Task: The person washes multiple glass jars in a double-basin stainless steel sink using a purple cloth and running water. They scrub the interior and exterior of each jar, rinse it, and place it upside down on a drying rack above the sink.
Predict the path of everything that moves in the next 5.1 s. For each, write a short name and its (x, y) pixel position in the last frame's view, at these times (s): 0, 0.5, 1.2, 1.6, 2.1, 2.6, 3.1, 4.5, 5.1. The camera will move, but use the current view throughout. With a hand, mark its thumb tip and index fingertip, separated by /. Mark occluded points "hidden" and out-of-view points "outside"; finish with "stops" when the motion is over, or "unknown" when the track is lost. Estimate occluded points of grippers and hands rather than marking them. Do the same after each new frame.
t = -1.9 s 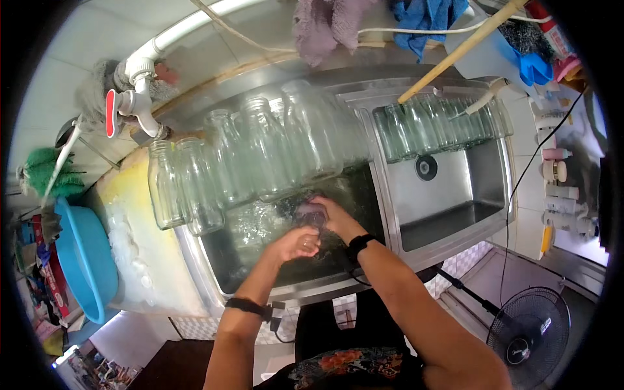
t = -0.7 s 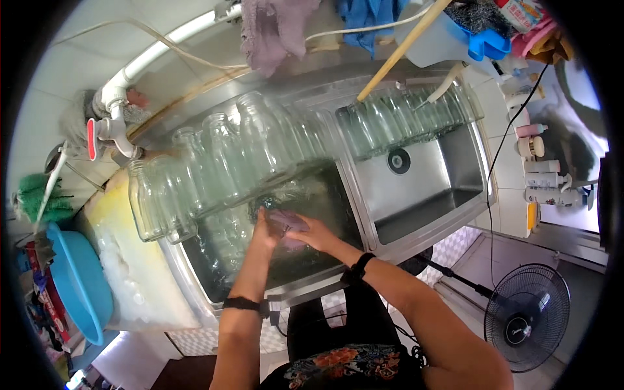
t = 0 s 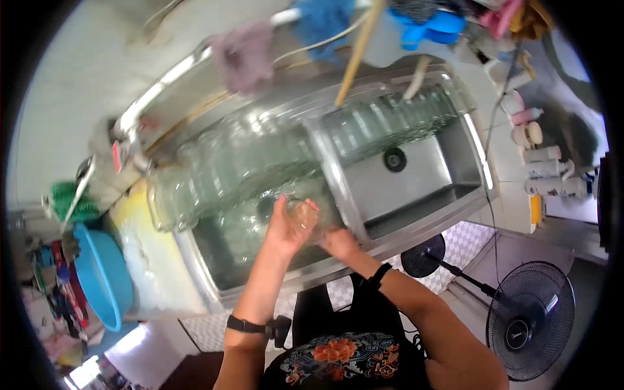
purple cloth: (322, 235) hidden hidden (323, 221) (321, 201) (300, 213) (300, 209) (308, 228) hidden
clear glass jar: (302, 214) (383, 116) hidden hidden hidden hidden hidden hidden hidden
clear glass jar: hidden hidden hidden hidden (302, 209) (294, 226) (293, 217) (291, 235) (315, 216)
left hand: (288, 196)/(304, 200) (393, 89)/(369, 87) (386, 145)/(382, 131) (267, 231)/(261, 224) (299, 212)/(291, 207) (300, 221)/(302, 227) (296, 212)/(291, 215) (281, 217)/(294, 220) (310, 193)/(323, 199)
right hand: (320, 240)/(322, 232) (319, 251)/(318, 246) (315, 245)/(316, 236) (332, 212)/(322, 211) (312, 209)/(313, 202) (302, 210)/(298, 204) (301, 198)/(296, 202) (322, 229)/(320, 228) (325, 246)/(322, 243)

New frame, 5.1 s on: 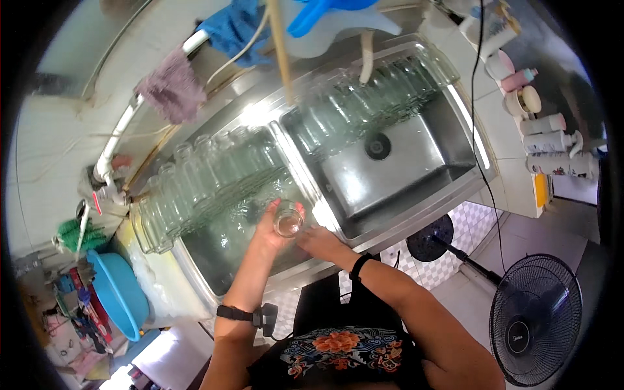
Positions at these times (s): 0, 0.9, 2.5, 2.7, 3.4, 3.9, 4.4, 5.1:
purple cloth: hidden hidden (275, 222) (283, 218) (290, 212) (285, 227) (279, 218) (291, 236)
clear glass jar: (288, 220) (368, 100) hidden hidden hidden hidden hidden hidden
clear glass jar: hidden hidden (281, 234) (284, 228) (275, 215) (282, 219) (279, 217) (261, 240)
left hand: (280, 198)/(294, 203) (370, 74)/(364, 74) (293, 243)/(288, 236) (296, 235)/(283, 231) (278, 214)/(272, 213) (279, 203)/(286, 207) (270, 203)/(280, 204) (254, 227)/(264, 227)
right hand: (308, 246)/(305, 244) (300, 250)/(301, 250) (274, 227)/(277, 220) (277, 210)/(288, 206) (285, 200)/(279, 205) (278, 230)/(277, 231) (288, 231)/(281, 209) (302, 238)/(295, 229)

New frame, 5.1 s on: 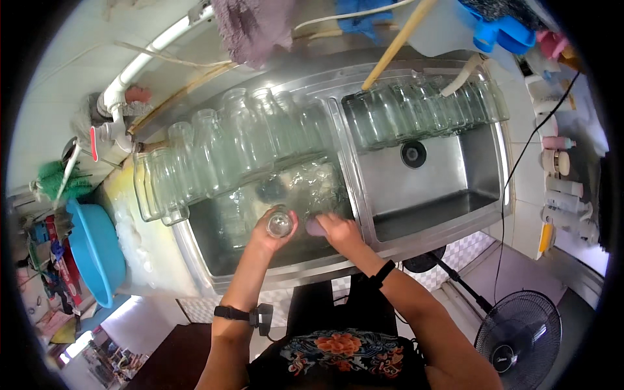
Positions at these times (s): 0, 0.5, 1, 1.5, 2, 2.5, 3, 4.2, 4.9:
purple cloth: (315, 225) (321, 242) (304, 247) (302, 249) (324, 226) (333, 206) (292, 206) (312, 201) (306, 207)
clear glass jar: (280, 223) (297, 219) (452, 101) (446, 103) hidden hidden hidden hidden hidden
clear glass jar: hidden hidden hidden hidden hidden (284, 215) (286, 222) (295, 204) (302, 197)
left hand: (274, 207)/(285, 209) (298, 191)/(305, 196) (465, 72)/(450, 64) (461, 84)/(444, 69) (309, 212)/(305, 204) (292, 216)/(286, 209) (287, 220)/(289, 220) (287, 197)/(282, 194) (292, 180)/(299, 184)
right hand: (326, 230)/(321, 219) (326, 245)/(323, 238) (312, 245)/(310, 242) (314, 248)/(313, 246) (324, 223)/(323, 222) (344, 198)/(333, 194) (292, 202)/(292, 199) (304, 191)/(299, 193) (297, 217)/(300, 217)

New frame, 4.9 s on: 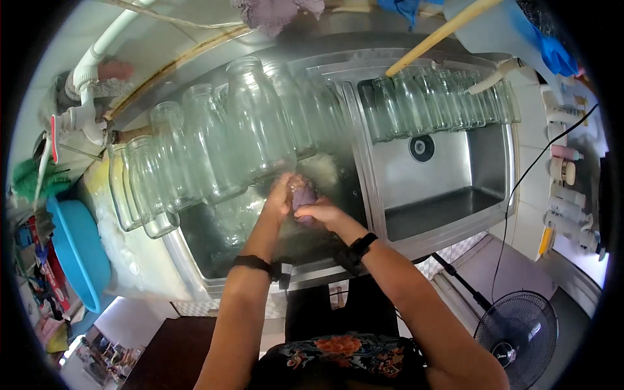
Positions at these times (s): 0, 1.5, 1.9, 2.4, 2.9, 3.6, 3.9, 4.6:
clear glass jar: (298, 190) (322, 222) (503, 106) (466, 96) hidden hidden hidden hidden
left hand: (287, 171)/(295, 175) (313, 194)/(326, 198) (521, 82)/(495, 65) (485, 77)/(464, 61) (484, 182)/(481, 154) (257, 255)/(239, 234) (249, 254)/(232, 239) (270, 210)/(263, 196)
right hand: (296, 214)/(298, 212) (328, 246)/(326, 241) (316, 246)/(316, 242) (324, 251)/(325, 249) (327, 242)/(321, 236) (329, 197)/(311, 189) (343, 202)/(312, 189) (323, 197)/(321, 195)

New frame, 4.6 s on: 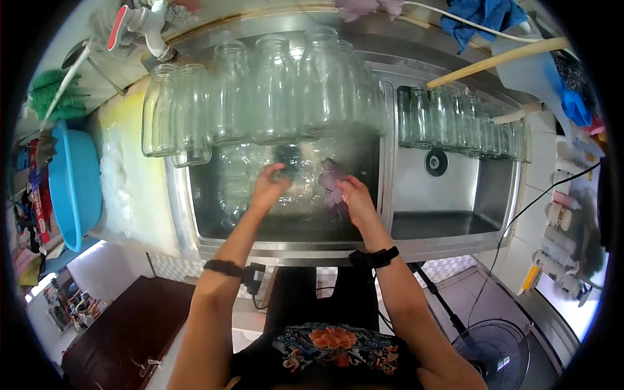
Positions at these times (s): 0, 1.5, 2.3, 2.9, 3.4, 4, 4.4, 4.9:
purple cloth: (332, 183) (308, 183) (312, 186) (321, 182) (316, 180) (316, 181) (329, 180) (316, 199)
left hand: (286, 182)/(282, 167) (289, 192)/(292, 180) (278, 187)/(291, 173) (292, 178)/(293, 168) (274, 175)/(285, 162) (282, 158)/(287, 157) (295, 167)/(298, 164) (288, 183)/(290, 180)
right hand: (340, 182)/(338, 180) (336, 192)/(337, 182) (334, 199)/(337, 186) (351, 188)/(355, 181) (356, 193)/(358, 183) (350, 178)/(347, 173) (373, 168)/(357, 168) (350, 192)/(345, 188)

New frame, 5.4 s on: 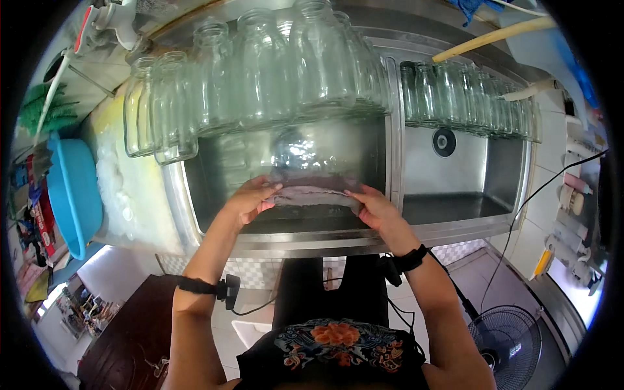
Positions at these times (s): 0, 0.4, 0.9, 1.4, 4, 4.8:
purple cloth: (314, 194) (308, 193) (315, 188) (317, 162) (317, 177) (352, 165)
left hand: (278, 185)/(277, 180) (274, 183)/(278, 182) (284, 188)/(286, 177) (287, 177)/(293, 154) (324, 148)/(326, 154) (302, 156)/(322, 162)
right hand: (350, 193)/(348, 187) (346, 203)/(341, 186) (346, 186)/(346, 184) (336, 183)/(343, 182) (314, 168)/(305, 169) (347, 168)/(353, 159)

